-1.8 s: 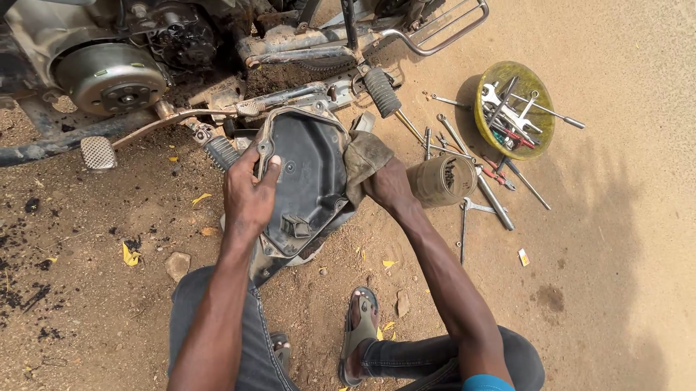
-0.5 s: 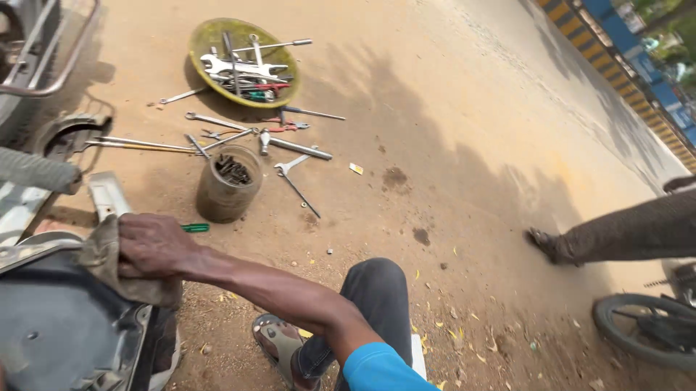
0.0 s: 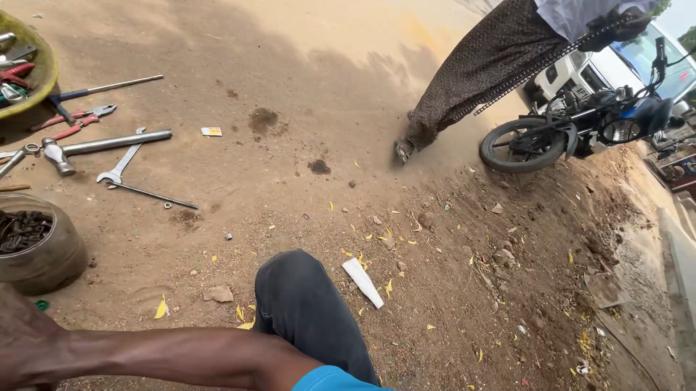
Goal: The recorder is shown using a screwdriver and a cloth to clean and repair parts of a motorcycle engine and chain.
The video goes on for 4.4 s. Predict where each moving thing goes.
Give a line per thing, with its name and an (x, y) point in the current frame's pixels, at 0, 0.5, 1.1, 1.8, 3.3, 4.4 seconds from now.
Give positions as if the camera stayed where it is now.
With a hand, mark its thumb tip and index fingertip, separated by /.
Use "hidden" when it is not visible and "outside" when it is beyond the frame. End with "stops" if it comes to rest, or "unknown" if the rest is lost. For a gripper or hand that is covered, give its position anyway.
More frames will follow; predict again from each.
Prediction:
dirty checked cloth: outside outside (5, 303) outside outside outside
motorcycle drive chain: (533, 72) (533, 72) (533, 72) (533, 72) (533, 72) (239, 284)
right hand: outside (50, 305)/(57, 302) (47, 282)/(57, 270) outside (63, 386)/(6, 375) (259, 319)/(205, 305)

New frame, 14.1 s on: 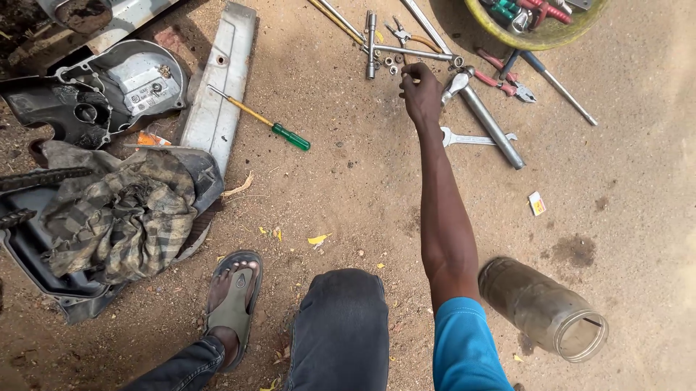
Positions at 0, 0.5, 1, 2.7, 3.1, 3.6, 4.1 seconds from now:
motorcycle drive chain: hidden hidden (53, 103) (432, 141) outside outside outside
right hand: (410, 72)/(406, 67) (364, 120)/(363, 107) (95, 283)/(59, 214) outside (373, 111)/(404, 95) (13, 294)/(28, 258) outside

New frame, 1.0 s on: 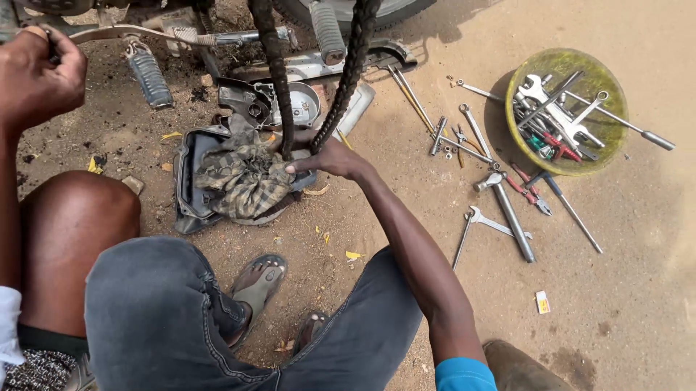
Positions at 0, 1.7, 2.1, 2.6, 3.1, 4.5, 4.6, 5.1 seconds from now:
motorcycle drive chain: (315, 76) (506, 103) (283, 56) (52, 121) outside (40, 101) (50, 91) (31, 46)
left hand: (37, 8)/(39, 10) outside outside outside outside (156, 277)/(179, 252) (169, 283)/(194, 257) (155, 232)/(166, 215)
right hand: (290, 170)/(282, 133) outside (464, 115)/(483, 112) (261, 156)/(265, 147) (190, 150)/(181, 134) outside outside (84, 110)/outside

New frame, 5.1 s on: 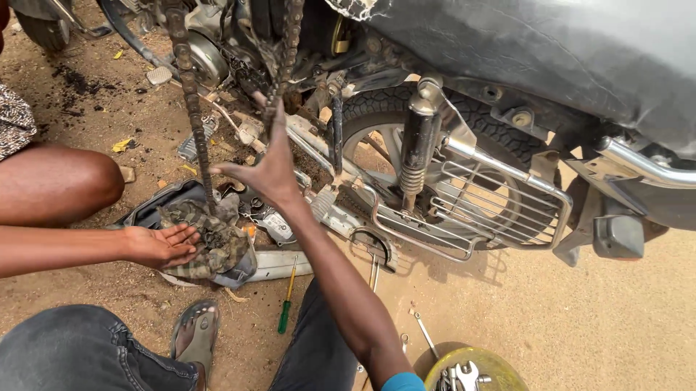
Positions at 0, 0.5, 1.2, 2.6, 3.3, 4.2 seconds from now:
motorcycle drive chain: (228, 92) (265, 126) (285, 154) hidden (483, 327) (445, 381)
left hand: (176, 240)/(194, 235) (216, 240)/(242, 258) (249, 219)/(275, 231) unknown
right hand: (214, 172)/(279, 96) (248, 118)/(250, 122) (391, 102)/(388, 94) (403, 271)/(423, 239) (459, 353)/(469, 335) (439, 376)/(437, 376)

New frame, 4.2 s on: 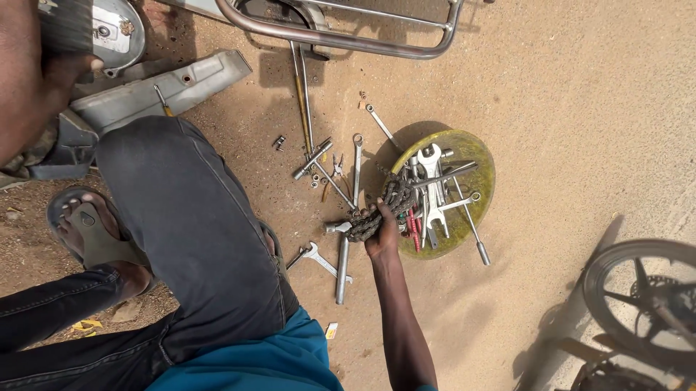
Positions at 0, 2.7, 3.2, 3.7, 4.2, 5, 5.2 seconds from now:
dirty checked cloth: (33, 152) (33, 152) (33, 152) (33, 152) (33, 152) outside outside
motorcycle drive chain: (386, 204) (425, 161) (422, 157) (417, 157) (395, 211) stops
right hand: (379, 202)/(378, 201) (434, 154)/(428, 151) (417, 147)/(425, 152) (415, 163)/(430, 161) (336, 138)/(348, 120) (228, 37)/outside (223, 46)/outside

